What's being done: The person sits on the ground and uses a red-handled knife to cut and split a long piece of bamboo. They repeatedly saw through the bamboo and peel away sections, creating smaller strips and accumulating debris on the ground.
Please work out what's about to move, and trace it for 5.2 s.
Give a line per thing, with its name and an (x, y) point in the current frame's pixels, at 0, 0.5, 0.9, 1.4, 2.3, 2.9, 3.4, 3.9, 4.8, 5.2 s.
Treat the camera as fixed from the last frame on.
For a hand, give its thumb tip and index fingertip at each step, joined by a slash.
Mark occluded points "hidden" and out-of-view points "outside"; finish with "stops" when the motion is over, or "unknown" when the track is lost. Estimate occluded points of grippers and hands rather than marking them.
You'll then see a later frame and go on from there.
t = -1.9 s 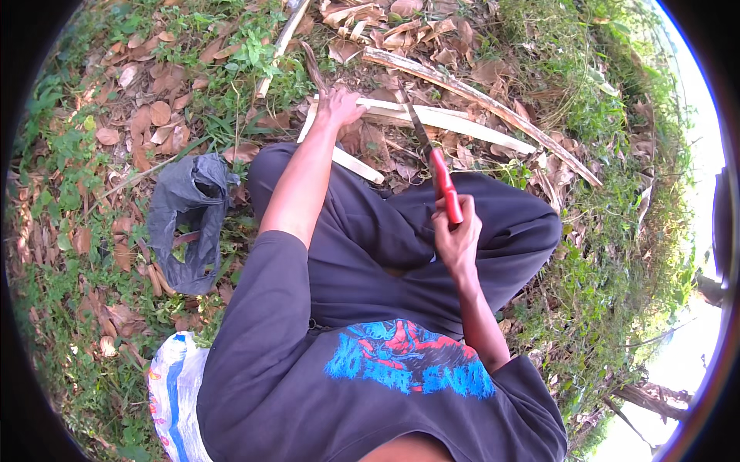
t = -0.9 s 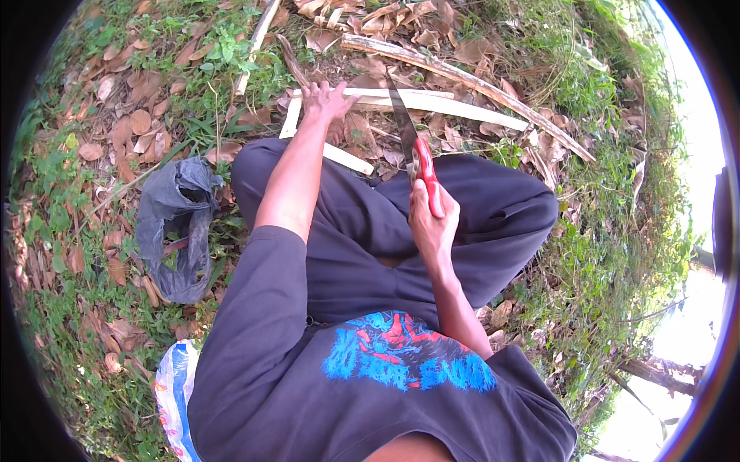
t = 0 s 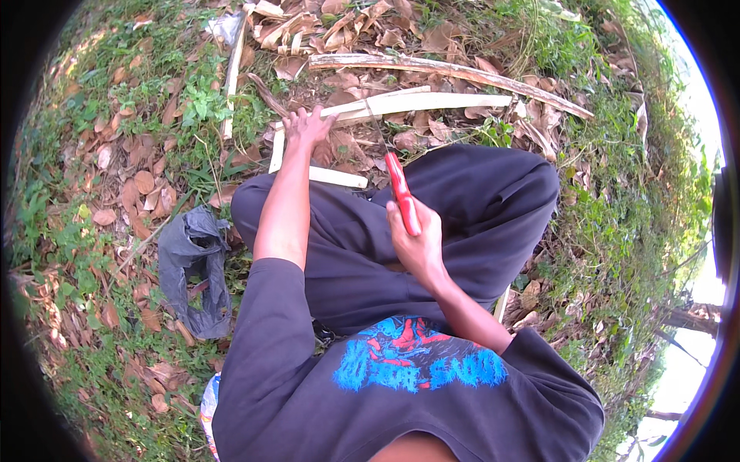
left hand: (336, 114)/(318, 106) (332, 115)/(313, 107) (329, 125)/(310, 120) (335, 115)/(316, 112) (334, 115)/(316, 114) (356, 126)/(337, 103) (355, 129)/(338, 112) (359, 125)/(339, 109) (363, 113)/(344, 100) (364, 122)/(344, 101)
right hand: (390, 205)/(396, 216) (376, 201)/(383, 203) (375, 219)/(373, 215) (387, 213)/(388, 217) (394, 199)/(390, 205) (395, 210)/(395, 212) (400, 211)/(398, 217) (399, 217)/(395, 227) (408, 208)/(404, 216) (406, 202)/(401, 212)

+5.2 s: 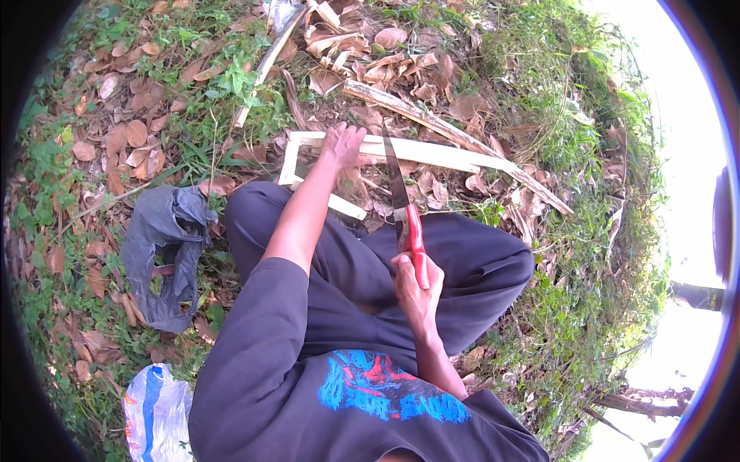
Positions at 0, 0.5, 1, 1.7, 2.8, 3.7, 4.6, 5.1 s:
red-handled saw knife: (409, 213) (413, 182) (403, 210) (416, 202) (398, 197) (423, 200) (406, 208) (399, 206)
left hand: (371, 161)/(360, 134) (370, 164)/(360, 138) (368, 162)/(357, 137) (370, 149)/(354, 136) (362, 162)/(354, 138) (361, 145)/(351, 130) (356, 161)/(349, 133) (356, 160)/(350, 133)
right hand: (403, 255)/(395, 263) (408, 230)/(401, 238) (394, 248)/(388, 253) (401, 239)/(398, 245) (392, 235)/(391, 242) (408, 239)/(405, 243) (395, 247)/(392, 251) (388, 244)/(387, 251)

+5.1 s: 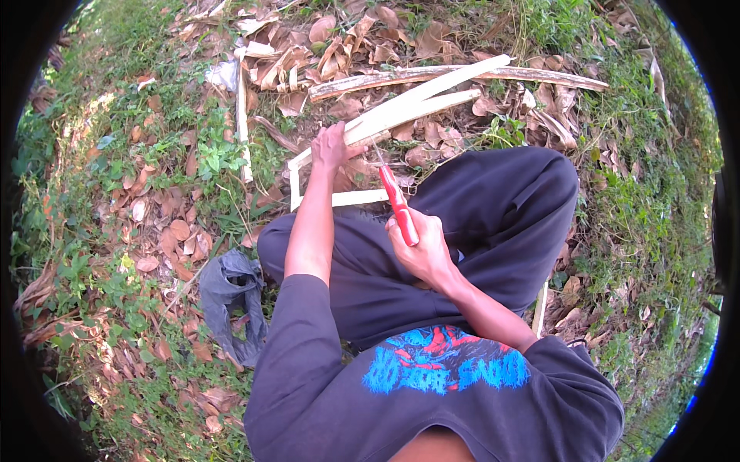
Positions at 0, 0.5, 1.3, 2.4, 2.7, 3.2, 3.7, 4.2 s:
red-handled saw knife: (388, 181) (391, 188) (388, 185) (397, 173) (399, 182) (465, 190) (479, 191) (470, 201)
long pale bent bamboo strip: (370, 120) (372, 124) (371, 117) (371, 113) (373, 113) (363, 113) (361, 116) (385, 106)
left hand: (363, 149)/(343, 130) (364, 149)/(344, 131) (356, 127)/(341, 131) (351, 124)/(337, 131) (349, 127)/(337, 128) (308, 153)/(306, 133) (305, 188)/(314, 178) (315, 175)/(300, 169)
right hand: (394, 223)/(399, 228) (398, 226)/(401, 230) (398, 231)/(400, 232) (408, 220)/(412, 224) (410, 231)/(407, 231) (477, 249)/(472, 251) (487, 250)/(479, 253) (468, 245)/(463, 248)

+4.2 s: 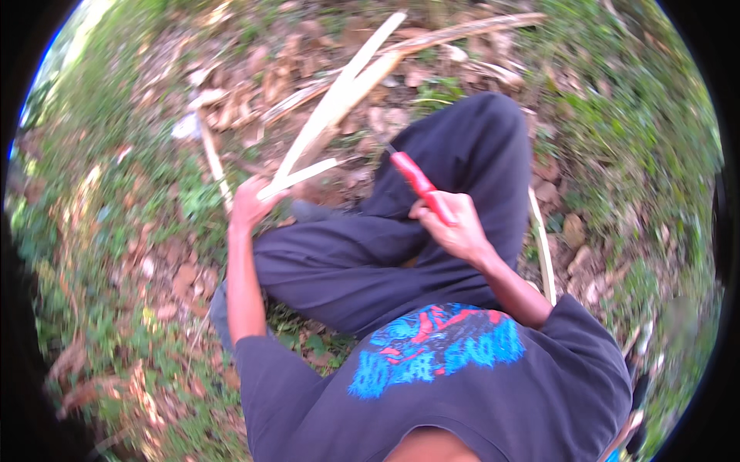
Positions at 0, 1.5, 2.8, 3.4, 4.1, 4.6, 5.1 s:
red-handled saw knife: (407, 169) (385, 153) (382, 149) (359, 173) (342, 170) (346, 166) (362, 162)
long pale bent bamboo strip: (321, 113) (321, 104) (307, 133) (311, 134) (310, 134) (309, 133) (322, 134)
straight flat bamboo slat: (353, 95) (387, 95) (300, 130) (299, 129) (292, 142) stops
left hand: (279, 195)/(266, 194) (292, 169)/(288, 164) (305, 148)/(296, 146) (312, 148)/(302, 143) (325, 154)/(296, 139) (316, 141)/(300, 140) (318, 144)/(307, 137)
right hand: (419, 211)/(417, 215) (394, 196)/(395, 195) (401, 199)/(394, 200) (387, 220)/(383, 222) (368, 207)/(366, 211) (374, 206)/(372, 210) (394, 211)/(388, 213)

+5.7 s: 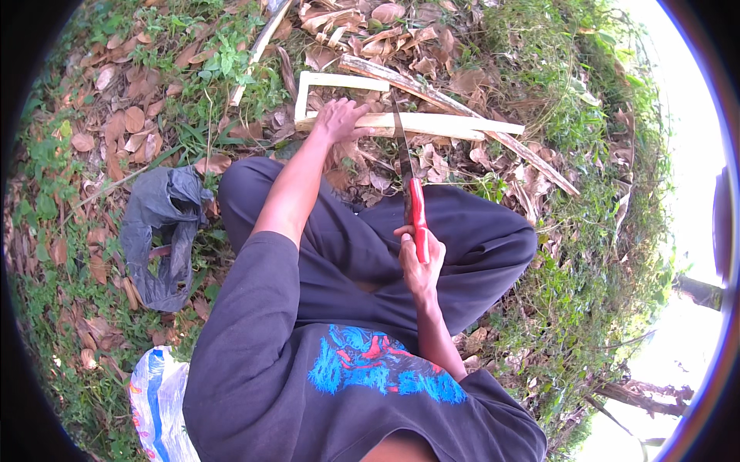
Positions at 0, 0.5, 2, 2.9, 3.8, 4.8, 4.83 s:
red-handled saw knife: (413, 187) (410, 190) (423, 185) (417, 192) (410, 209) (427, 198) (424, 197)
left hand: (369, 130)/(362, 109) (370, 130)/(362, 109) (371, 123)/(362, 111) (373, 119)/(361, 112) (374, 121)/(360, 111) (366, 115)/(369, 103) (366, 114)/(369, 103)
right hand: (405, 236)/(397, 235) (404, 239)/(396, 238) (419, 232)/(408, 233) (411, 239)/(400, 239) (405, 256)/(396, 256) (422, 249)/(411, 247) (418, 248)/(408, 246)

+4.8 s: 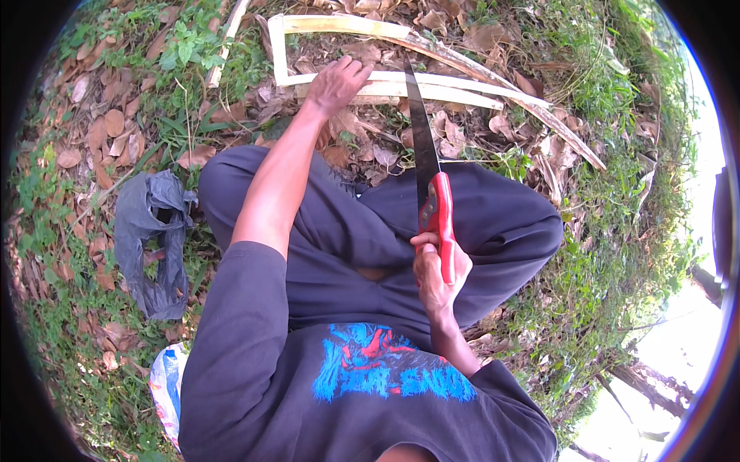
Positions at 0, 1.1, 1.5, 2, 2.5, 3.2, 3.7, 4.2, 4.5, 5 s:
red-handled saw knife: (435, 182) (417, 175) (416, 176) (413, 175) (416, 170) (405, 181) (414, 180) (417, 170) stops
left hand: (367, 79)/(369, 65) (376, 105)/(362, 70) (378, 103)/(361, 71) (378, 104)/(354, 77) stops
right hand: (428, 244)/(415, 241) (406, 233)/(395, 231) (404, 234)/(395, 232) (403, 232)/(394, 231) (408, 227)/(397, 229) (393, 242)/(386, 242) (405, 239)/(398, 240) (406, 230)/(397, 232) (405, 231)/(396, 233) (408, 235)/(399, 237)

